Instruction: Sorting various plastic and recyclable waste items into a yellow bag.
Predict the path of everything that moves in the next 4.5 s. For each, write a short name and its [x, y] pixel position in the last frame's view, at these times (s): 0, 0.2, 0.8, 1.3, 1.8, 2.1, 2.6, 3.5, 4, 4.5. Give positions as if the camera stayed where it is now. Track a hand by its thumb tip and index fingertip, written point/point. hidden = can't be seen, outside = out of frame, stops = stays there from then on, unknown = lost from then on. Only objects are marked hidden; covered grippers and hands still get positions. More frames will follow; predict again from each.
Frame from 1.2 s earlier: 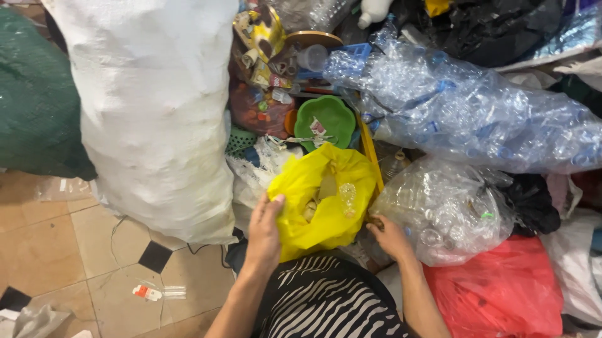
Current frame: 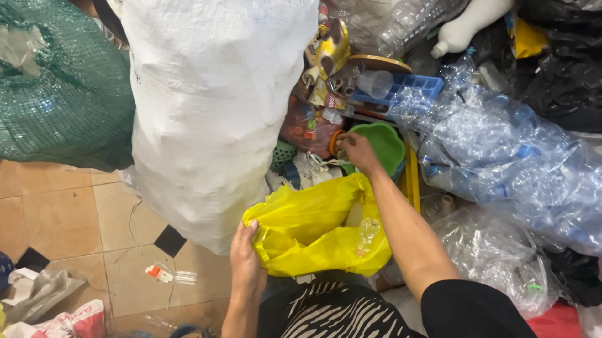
yellow plastic bag: [318, 228] [319, 225] [325, 215] [319, 215] [318, 217] [328, 219] [333, 234] [331, 238] [329, 236] [358, 243]
small cream plastic piece: [310, 77] [310, 77] [310, 77] [318, 54] [339, 84] [352, 145] [352, 145] [349, 149] [383, 197] [551, 335]
left hand: [253, 223]/[261, 210] [254, 219]/[262, 208] [255, 212]/[262, 202] [249, 214]/[257, 203] [249, 215]/[257, 204] [252, 218]/[260, 207] [266, 241]/[269, 229] [265, 250]/[258, 246] [269, 247]/[275, 241] [304, 240]/[316, 232]
right hand: [340, 144]/[338, 138] [337, 134]/[334, 129] [329, 82]/[330, 73] [323, 72]/[332, 67] [360, 100]/[358, 98] [397, 131]/[392, 125] [363, 170]/[361, 166] [347, 170]/[347, 159] [383, 171]/[387, 169] [493, 234]/[494, 227]

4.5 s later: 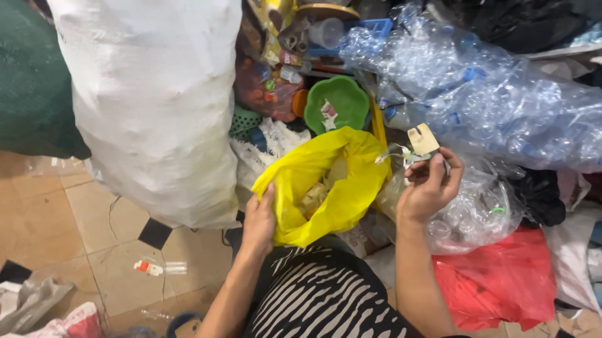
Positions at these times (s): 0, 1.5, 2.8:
yellow plastic bag: [323, 186] [284, 151] [302, 172]
left hand: [271, 186]/[283, 181] [244, 203]/[258, 194] [286, 222]/[288, 219]
right hand: [437, 156]/[438, 151] [285, 234]/[281, 204] [349, 310]/[368, 306]

